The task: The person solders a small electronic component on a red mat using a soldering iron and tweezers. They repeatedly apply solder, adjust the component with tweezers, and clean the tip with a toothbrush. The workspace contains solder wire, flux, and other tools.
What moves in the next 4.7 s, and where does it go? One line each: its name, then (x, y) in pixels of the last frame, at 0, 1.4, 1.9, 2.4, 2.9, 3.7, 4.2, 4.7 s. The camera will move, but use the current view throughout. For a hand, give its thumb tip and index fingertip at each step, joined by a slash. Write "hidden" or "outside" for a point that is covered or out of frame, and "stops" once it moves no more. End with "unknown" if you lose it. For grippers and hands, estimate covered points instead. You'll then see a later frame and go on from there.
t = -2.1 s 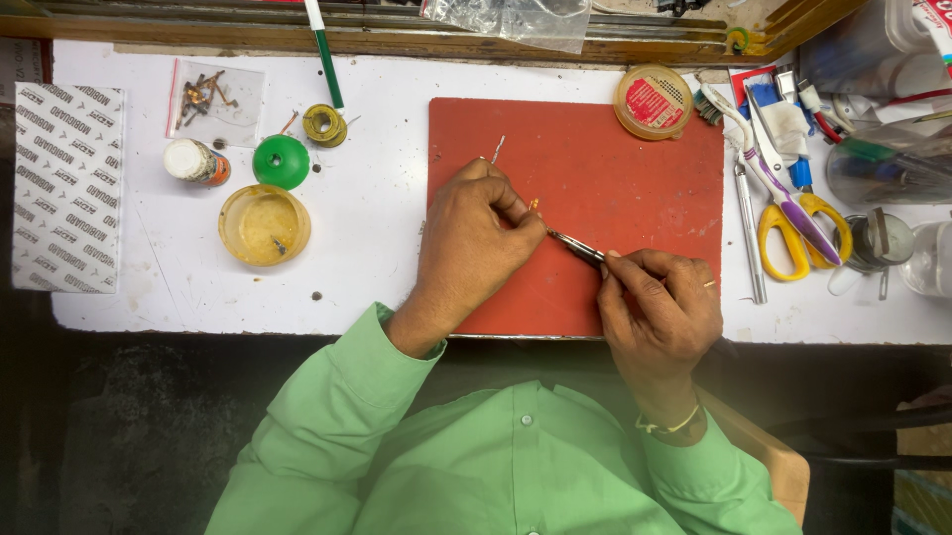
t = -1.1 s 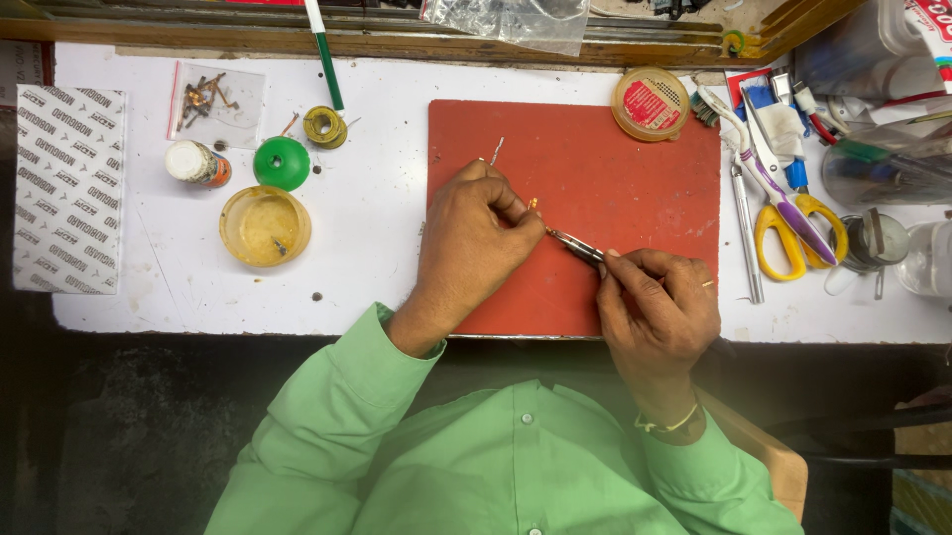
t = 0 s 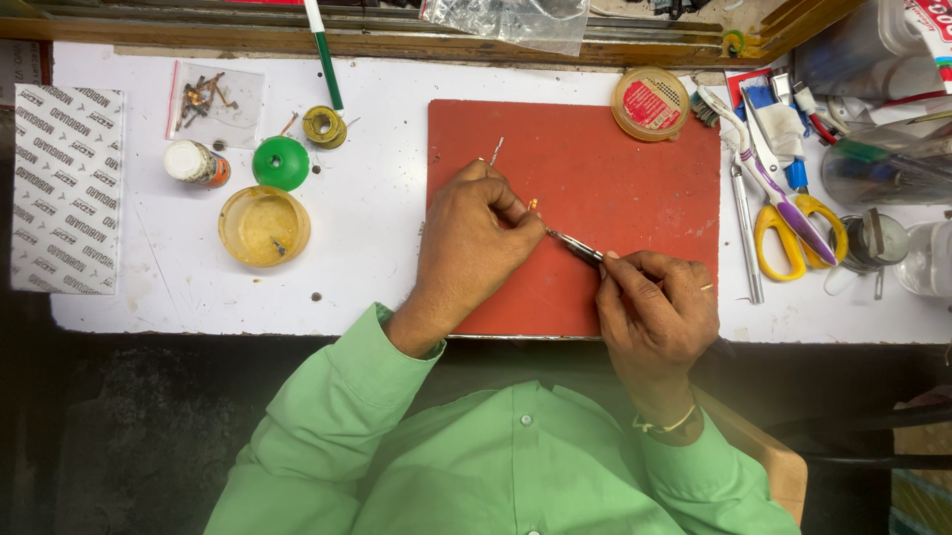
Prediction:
metal tweezers: (591, 253) (619, 251) (608, 239) (659, 257) (599, 260) (592, 256) stops
small orange flex circuit component: (534, 207) (572, 235) (568, 232) (534, 201) stops
left hand: (533, 219)/(515, 231) (565, 252)/(546, 252) (558, 232)/(544, 238) (534, 210)/(520, 223) (530, 212)/(515, 228) stops
right hand: (607, 264)/(610, 256) (588, 266)/(589, 254) (591, 254)/(587, 240) (664, 273)/(677, 248) (614, 273)/(623, 259) (606, 271)/(612, 253) stops

